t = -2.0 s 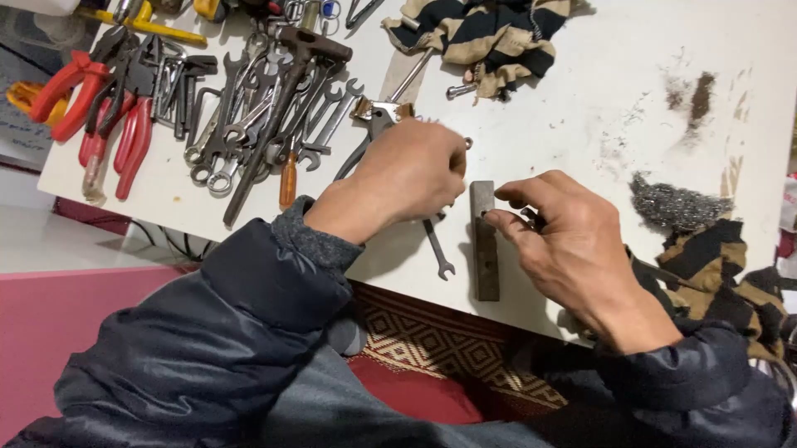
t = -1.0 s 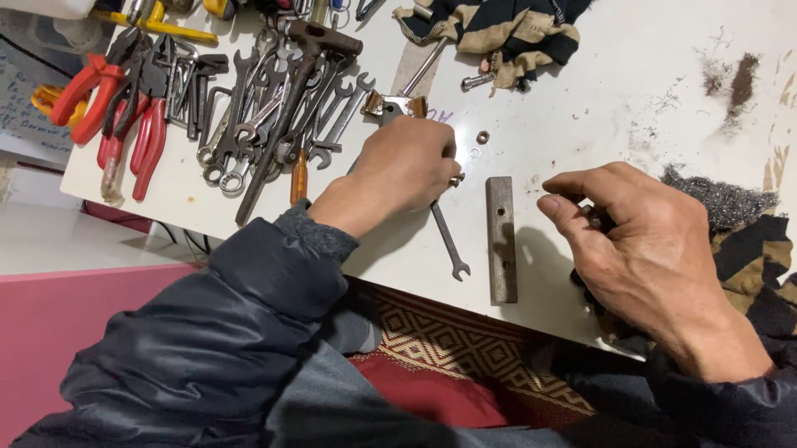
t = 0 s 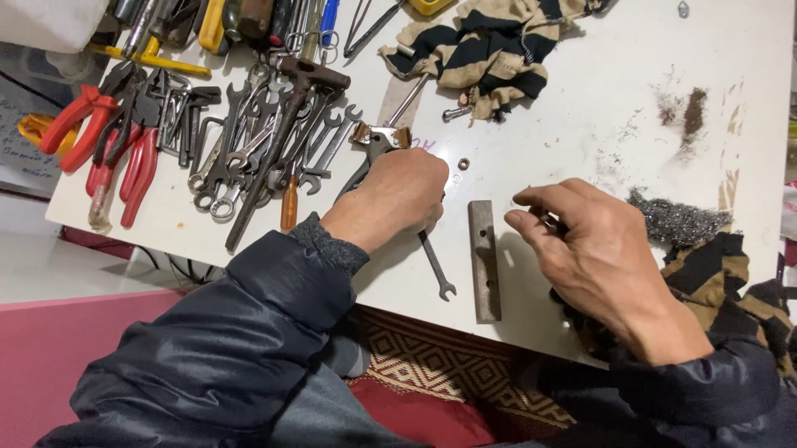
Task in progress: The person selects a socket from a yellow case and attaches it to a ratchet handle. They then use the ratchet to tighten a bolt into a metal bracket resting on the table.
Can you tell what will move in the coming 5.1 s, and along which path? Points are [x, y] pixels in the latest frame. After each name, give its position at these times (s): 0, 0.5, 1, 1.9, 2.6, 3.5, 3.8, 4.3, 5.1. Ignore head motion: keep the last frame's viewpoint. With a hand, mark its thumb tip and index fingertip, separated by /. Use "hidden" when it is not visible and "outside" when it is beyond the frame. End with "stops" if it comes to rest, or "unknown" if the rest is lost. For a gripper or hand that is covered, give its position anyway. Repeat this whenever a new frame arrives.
dark L-shaped socket handle: hidden hidden hidden [469, 172] [494, 204] [503, 200] [456, 266] [499, 193] [448, 263]
short chrome socket: hidden hidden hidden hidden [513, 202] [535, 199] [534, 204] [509, 196] [522, 216]
small dark open-end wrench: [552, 223] [583, 239] [600, 245] [613, 247] [581, 246] hidden hidden hidden hidden
left hand: [414, 203]/[415, 206] [428, 207]/[424, 203] [481, 186]/[464, 176] [500, 146]/[489, 162] [523, 170]/[516, 180] [520, 162]/[516, 195] [539, 186]/[527, 202] [512, 178]/[501, 187] [532, 189]/[522, 201]
right hand: [509, 219]/[518, 198] [539, 230]/[545, 205] [553, 233]/[560, 207] [573, 234]/[576, 211] [514, 234]/[521, 200] [543, 206]/[540, 197] [538, 205]/[530, 206] [531, 214]/[524, 195] [527, 213]/[518, 215]

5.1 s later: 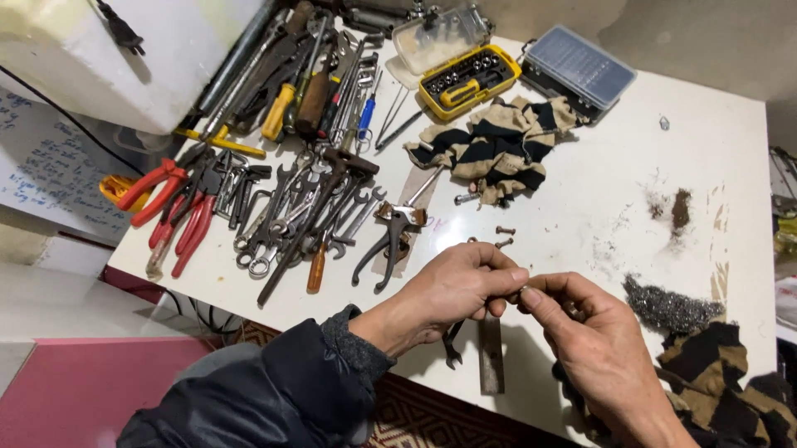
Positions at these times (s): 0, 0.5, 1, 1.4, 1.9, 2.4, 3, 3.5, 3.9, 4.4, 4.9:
dark L-shaped socket handle: [453, 331] [466, 370] [464, 289] hidden hidden hidden hidden hidden hidden hidden hidden
short chrome socket: [521, 294] [516, 318] [519, 303] [514, 291] [493, 180] [482, 88] [473, 73] hidden hidden hidden hidden
left hand: [527, 272]/[520, 281] [518, 303]/[514, 312] [484, 285]/[491, 291] [471, 323]/[489, 314] [469, 309]/[478, 314] [465, 303]/[479, 297] [489, 297]/[489, 288] [482, 300]/[488, 289] [489, 300]/[492, 289] [491, 306]/[498, 294] [489, 310]/[498, 311]
right hand: [525, 291]/[518, 292] [522, 325]/[515, 319] [522, 308]/[522, 313] [518, 293]/[509, 282] [494, 184]/[488, 171] [483, 89]/[484, 84] [475, 74]/[479, 66] [472, 73]/[471, 63] [470, 72]/[470, 58] [423, 128]/[439, 117] [429, 151]/[433, 141]

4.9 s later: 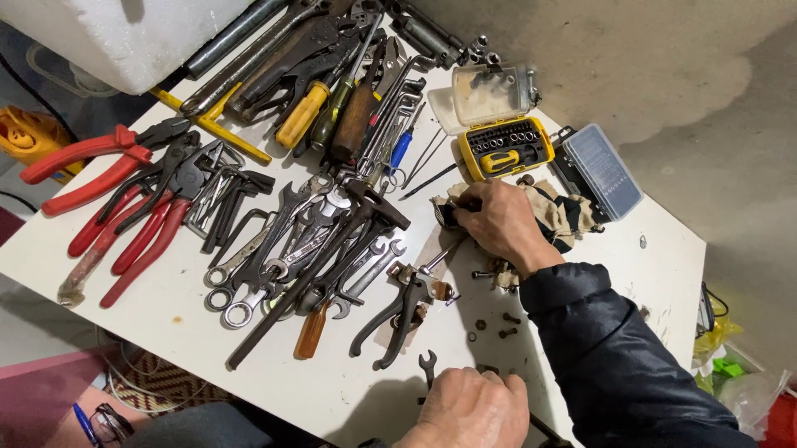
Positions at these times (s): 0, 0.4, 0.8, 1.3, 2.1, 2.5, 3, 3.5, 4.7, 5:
small chrome socket: [456, 207] [473, 200] [493, 195] [531, 146] hidden hidden hidden hidden hidden hidden
left hand: [487, 408]/[493, 408] [493, 407]/[494, 405] [490, 406]/[489, 406] [492, 387]/[491, 379] [485, 399]/[485, 383] [495, 397]/[486, 392] [495, 387]/[493, 384] [463, 344]/[466, 329] [467, 343]/[466, 334] [458, 302]/[467, 303]
right hand: [457, 214]/[459, 201] [470, 211]/[479, 203] [499, 203]/[495, 189] [533, 150]/[534, 143] [509, 140]/[506, 133] [507, 141]/[507, 134] [523, 183]/[528, 171] [553, 395]/[544, 363] outside outside

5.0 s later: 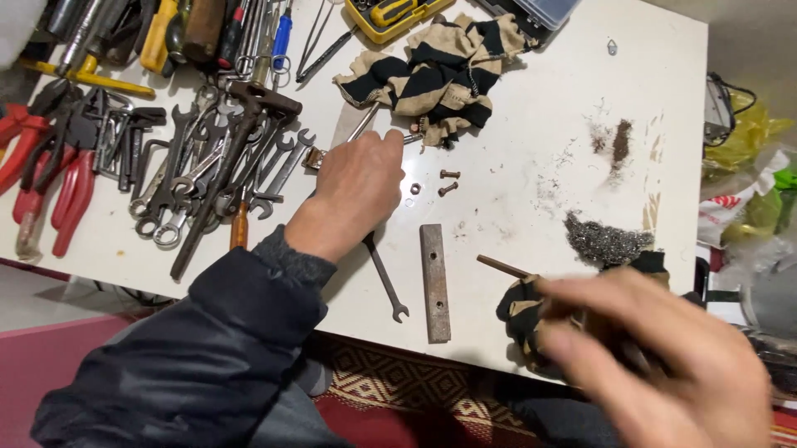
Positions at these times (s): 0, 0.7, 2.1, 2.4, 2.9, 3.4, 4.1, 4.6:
chrome socket with rusty bolt: [411, 138] hidden [445, 164] [449, 161] [474, 178] [478, 183] [488, 184] [492, 176]
small dark open-end wrench: hidden hidden [510, 211] [507, 228] [499, 266] [523, 253] [513, 273] [513, 266]
left hand: [374, 165]/[386, 164] [382, 151]/[396, 155] [436, 186]/[425, 170] [442, 181]/[428, 163] [459, 193]/[454, 176] [460, 195]/[460, 178] [479, 189]/[479, 174] [472, 178]/[476, 168]
right hand: [544, 342]/[539, 295] [502, 255]/[510, 228] [449, 197]/[425, 185] [437, 180]/[443, 174] [484, 192]/[495, 169] [484, 200]/[491, 178] [494, 190]/[496, 179] [515, 196]/[525, 183]

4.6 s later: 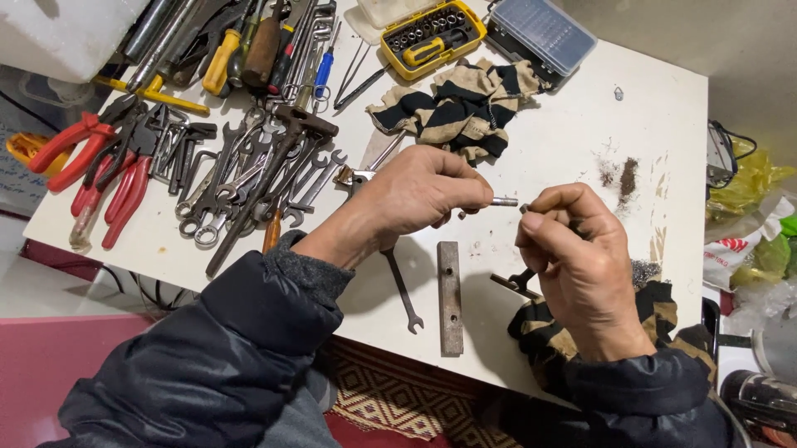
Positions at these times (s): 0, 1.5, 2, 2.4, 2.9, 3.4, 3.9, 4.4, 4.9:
dark L-shaped socket handle: hidden [465, 195] [472, 201] [460, 195] [461, 198] [462, 198] [490, 205] stops
chrome socket with rusty bolt: [504, 202] [513, 208] [516, 213] [513, 205] [513, 211] [509, 215] [515, 205] [509, 205] [508, 205]
small dark open-end wrench: [522, 281] [521, 287] [515, 292] [515, 293] [521, 292] [520, 289] [525, 288] [528, 291] [512, 300]
left hand: [488, 198]/[491, 191] [498, 201]/[506, 202] [495, 203]/[507, 201] [494, 200]/[504, 199] [496, 203]/[505, 202] [498, 204]/[503, 203] [497, 183]/[508, 198] stops
right hand: [525, 218]/[534, 207] [529, 209]/[515, 212] [537, 189]/[523, 231] [554, 192]/[515, 197] [538, 202]/[510, 199] [515, 219]/[512, 207] [537, 205]/[528, 206] [526, 213]/[524, 207] [526, 213]/[517, 212]

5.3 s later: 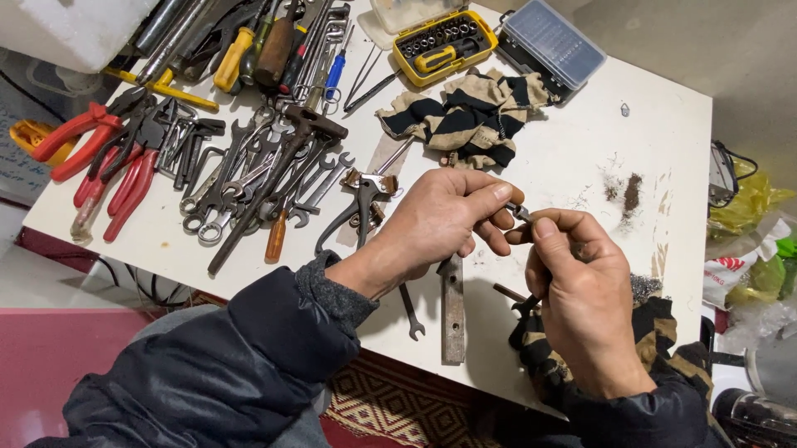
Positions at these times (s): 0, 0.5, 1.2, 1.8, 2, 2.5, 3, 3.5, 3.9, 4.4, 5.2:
dark L-shaped socket handle: [508, 208] [514, 213] hidden hidden hidden [499, 210] [483, 183] [431, 135] [376, 96] [271, 143] [211, 146]
small dark open-end wrench: [524, 306] hidden hidden hidden hidden [515, 294] hidden hidden hidden [405, 328] [399, 260]
left hand: [508, 189]/[522, 203] [515, 196]/[527, 207] [528, 204]/[516, 229] [523, 196]/[512, 227] [524, 197]/[511, 227] [507, 195]/[500, 206] [499, 157]/[501, 179] [448, 100]/[445, 126] [388, 52]/[395, 81] outside/[262, 27] outside/[190, 26]
right hand: [540, 222]/[535, 220] [541, 227]/[536, 227] [543, 222]/[532, 224] [550, 221]/[536, 231] [550, 207]/[529, 241] [524, 264]/[503, 250] [543, 265]/[528, 256] [443, 287]/[447, 255] [404, 269]/[411, 232] [348, 243]/[359, 226] [329, 234]/[323, 216]

